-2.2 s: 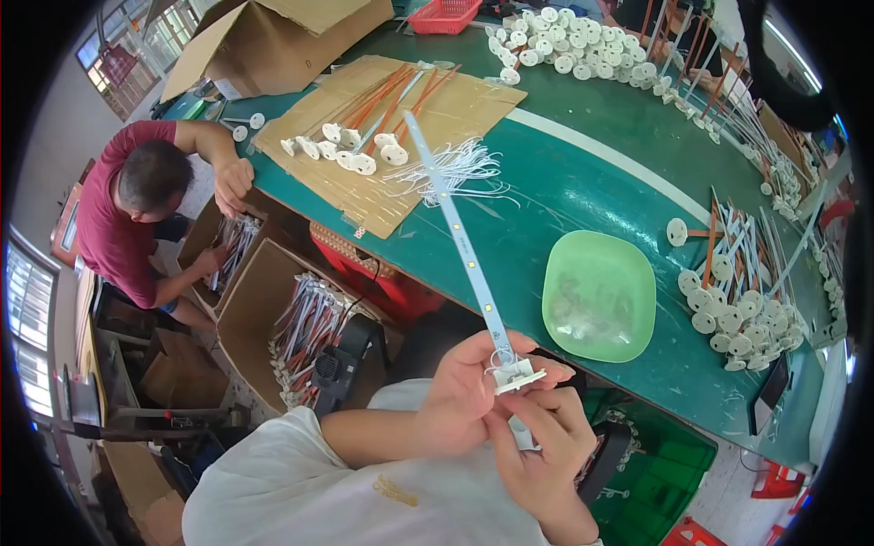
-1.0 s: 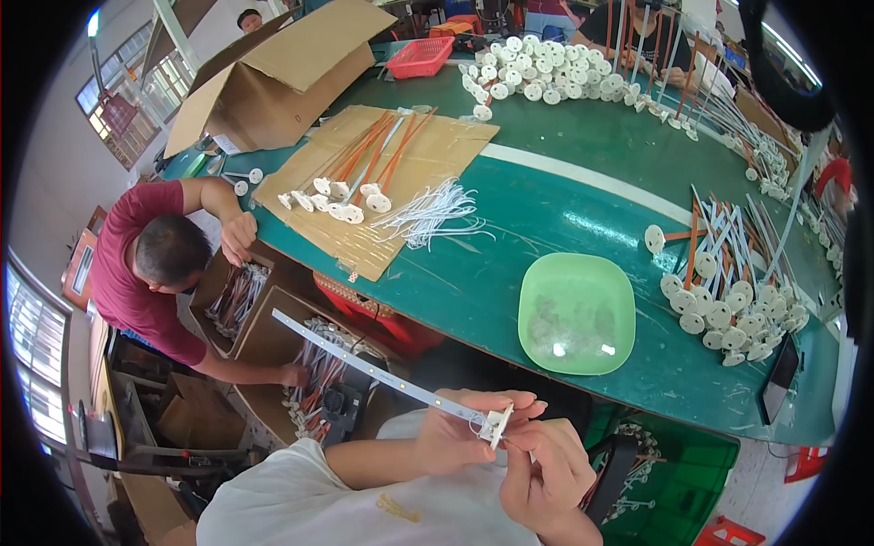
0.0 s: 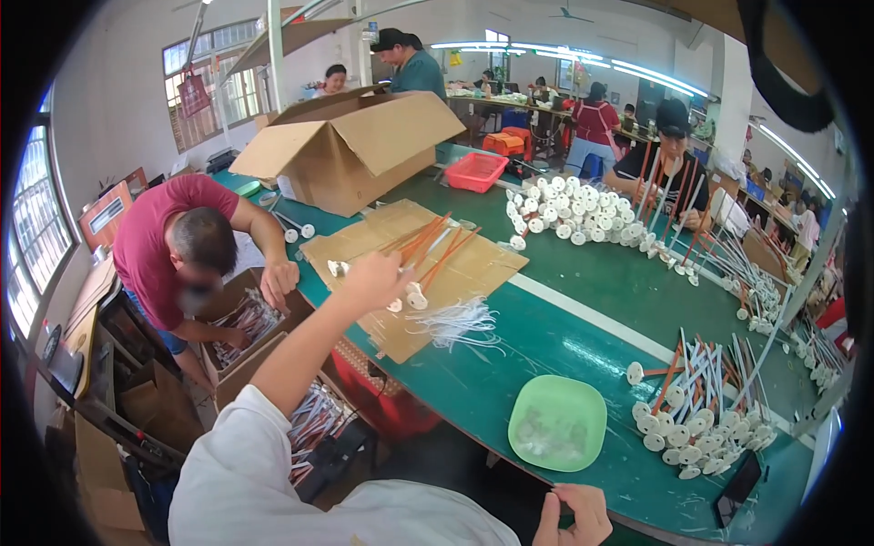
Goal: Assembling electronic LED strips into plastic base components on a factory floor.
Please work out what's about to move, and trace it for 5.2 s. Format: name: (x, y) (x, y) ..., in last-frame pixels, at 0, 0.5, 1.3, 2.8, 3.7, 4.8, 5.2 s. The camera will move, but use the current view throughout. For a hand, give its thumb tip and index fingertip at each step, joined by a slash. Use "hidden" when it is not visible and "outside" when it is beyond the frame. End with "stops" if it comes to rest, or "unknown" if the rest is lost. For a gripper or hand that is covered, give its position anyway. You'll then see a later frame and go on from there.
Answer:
LED strip with round white base: hidden hidden (620, 363) (474, 409) (429, 425) (399, 454) (401, 452)
left hand: (410, 269)/(393, 267) (463, 347)/(462, 346) (499, 402)/(499, 396) outside/(476, 523) (441, 536)/(479, 509) (460, 514)/(478, 472) (459, 516)/(480, 478)
right hand: (559, 490)/(565, 488) (664, 398)/(668, 387) (608, 436)/(628, 420) (470, 540)/(466, 532) (596, 418)/(587, 409) (483, 506)/(485, 499) (479, 508)/(483, 501)

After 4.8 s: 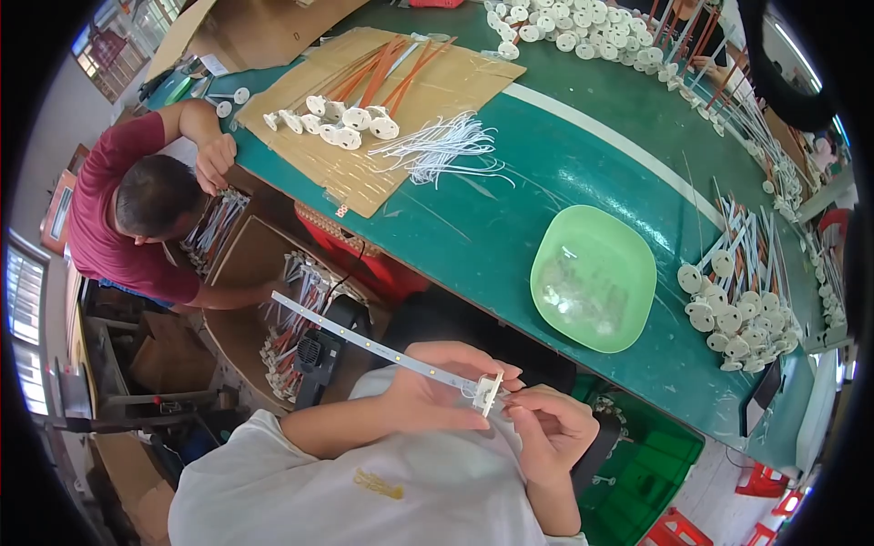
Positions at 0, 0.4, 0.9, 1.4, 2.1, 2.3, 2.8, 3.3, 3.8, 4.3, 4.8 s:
LED strip with round white base: (389, 354) (390, 352) (384, 332) (395, 348) (397, 337) (396, 336) (368, 146) hidden hidden hidden hidden
LED strip with round white base: hidden hidden hidden hidden hidden hidden hidden (715, 222) (713, 220) (572, 264) (498, 294)
left hand: (481, 430)/(499, 369) (480, 432)/(503, 376) (474, 428)/(497, 371) (482, 431)/(506, 382) (485, 422)/(501, 374) (486, 421)/(502, 371) (399, 184)/(384, 135) (338, 113)/(323, 93) (517, 353)/(509, 358) (523, 453)/(571, 407) (501, 466)/(528, 417)
right hand: (509, 409)/(510, 402) (504, 415)/(510, 410) (497, 416)/(500, 407) (504, 414)/(509, 408) (507, 409)/(513, 407) (510, 407)/(515, 407) (610, 393)/(613, 390) (636, 391)/(647, 390) (695, 325)/(700, 304) (542, 441)/(559, 433) (525, 445)/(537, 437)

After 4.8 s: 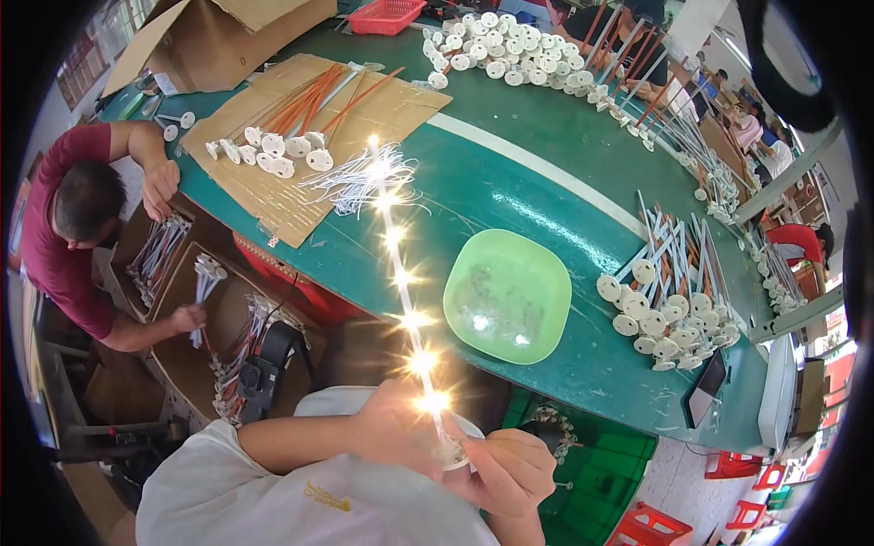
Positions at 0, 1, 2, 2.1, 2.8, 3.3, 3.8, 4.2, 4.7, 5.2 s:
LED strip with round white base: (410, 314) (328, 289) (345, 281) (346, 281) (361, 292) (359, 290) (364, 290) (343, 295) (324, 365) (332, 356)
left hand: (436, 473)/(457, 427) (414, 454)/(435, 412) (429, 453)/(448, 420) (432, 454)/(450, 419) (433, 452)/(451, 419) (433, 447)/(451, 413) (432, 448)/(449, 413) (431, 448)/(448, 409) (418, 470)/(440, 421) (422, 464)/(447, 422)
right hand: (455, 452)/(463, 443) (530, 324)/(534, 318) (523, 295)/(512, 280) (525, 296)/(517, 284) (524, 296)/(525, 288) (516, 335)/(509, 324) (522, 318)/(517, 312) (544, 334)/(545, 327) (461, 428)/(475, 422) (460, 427)/(469, 424)

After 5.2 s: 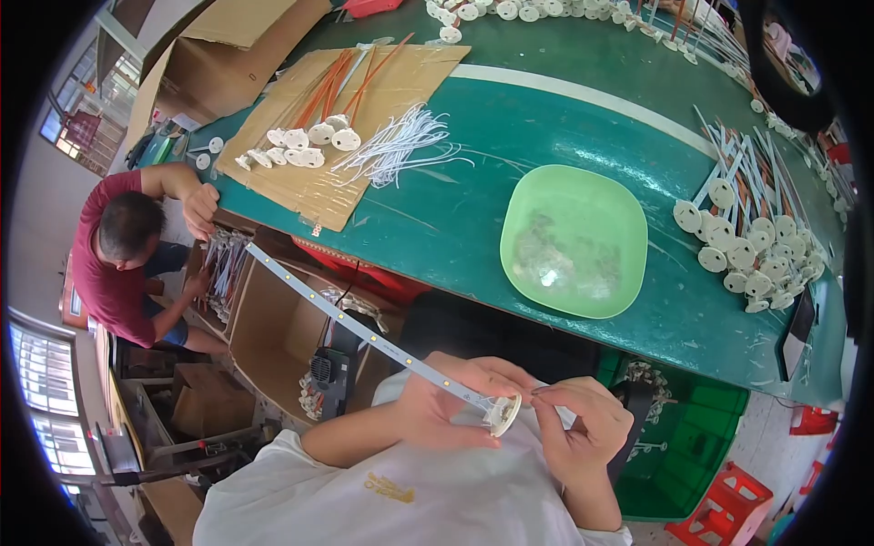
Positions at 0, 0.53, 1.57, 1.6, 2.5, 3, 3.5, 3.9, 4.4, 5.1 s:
LED strip with round white base: (371, 337) (368, 345) (366, 345) (370, 347) (444, 205) (263, 59) hidden hidden hidden hidden
LED strip with round white base: hidden hidden hidden hidden hidden hidden hidden hidden (740, 166) (491, 209)
left hand: (494, 446)/(517, 397) (493, 444)/(512, 392) (491, 447)/(505, 393) (490, 447)/(505, 390) (405, 383)/(392, 352) (281, 166)/(267, 161) (266, 149)/(255, 131) (394, 212)/(396, 224) (464, 247)/(450, 259) (556, 426)/(586, 407)
right hand: (537, 399)/(546, 396) (541, 400)/(548, 396) (504, 424)/(505, 421) (503, 422)/(504, 420) (697, 246)/(706, 246) (672, 253)/(678, 258) (653, 265)/(660, 267) (755, 229)/(761, 228) (759, 195)/(764, 184) (524, 407)/(541, 393)

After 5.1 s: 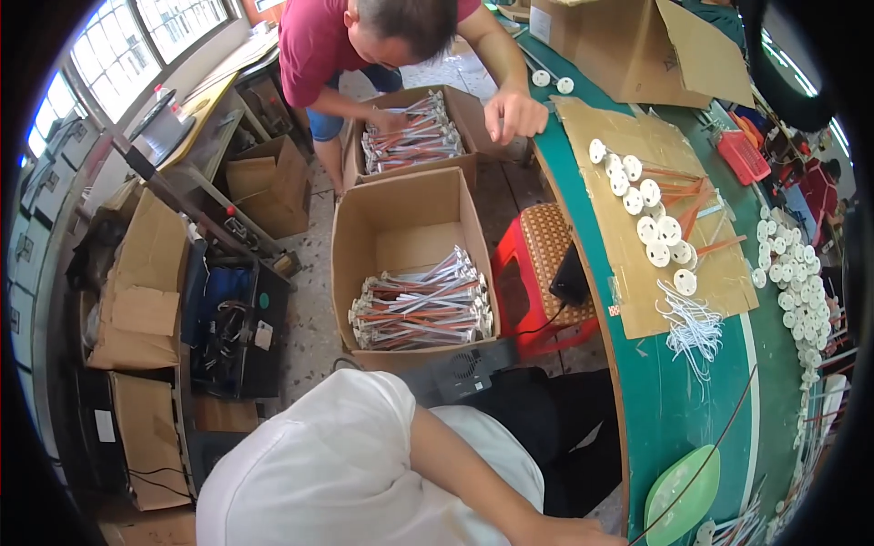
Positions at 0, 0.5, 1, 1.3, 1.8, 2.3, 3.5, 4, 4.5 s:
LED strip with round white base: (703, 464) (674, 460) (676, 453) (673, 429) (683, 409) (675, 425) (622, 410) (617, 419) (598, 414)
left hand: outside outside outside outside outside outside outside/(634, 534) outside/(627, 544) outside
right hand: outside outside outside outside (670, 494)/(684, 478) (686, 501)/(698, 493) (599, 525)/(602, 523) (583, 526)/(587, 516) (550, 522)/(561, 508)

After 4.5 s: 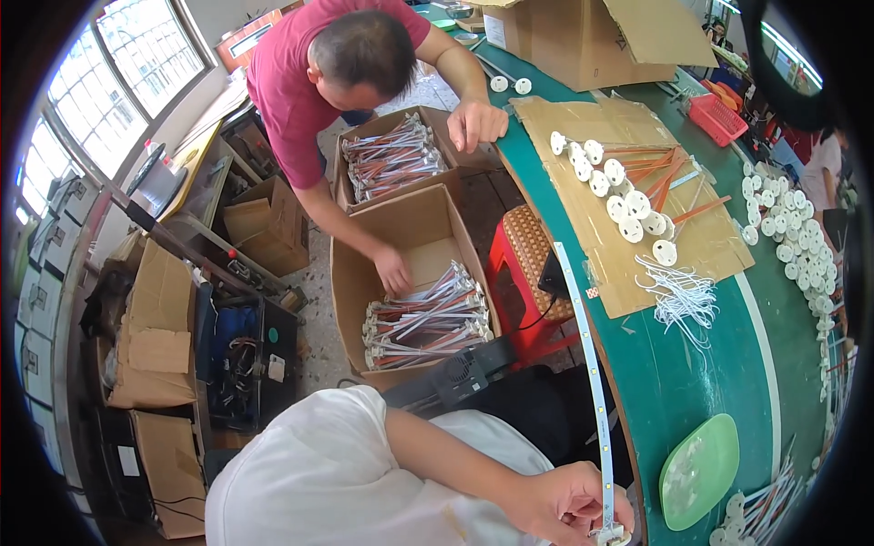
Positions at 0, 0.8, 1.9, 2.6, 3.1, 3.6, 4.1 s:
LED strip with round white base: (599, 399) (575, 395) (598, 397) (562, 407) (624, 393) (732, 363) (762, 300)
left hand: outside/(625, 531) (586, 490)/(620, 462) (580, 475)/(623, 444) (569, 522)/(613, 482) (602, 520)/(655, 497) (697, 508)/(720, 487) (708, 392)/(702, 369)
right hand: (567, 514)/(579, 499) (578, 492)/(587, 494) (574, 505)/(584, 506) (584, 514)/(593, 514) (604, 523)/(619, 522) outside outside

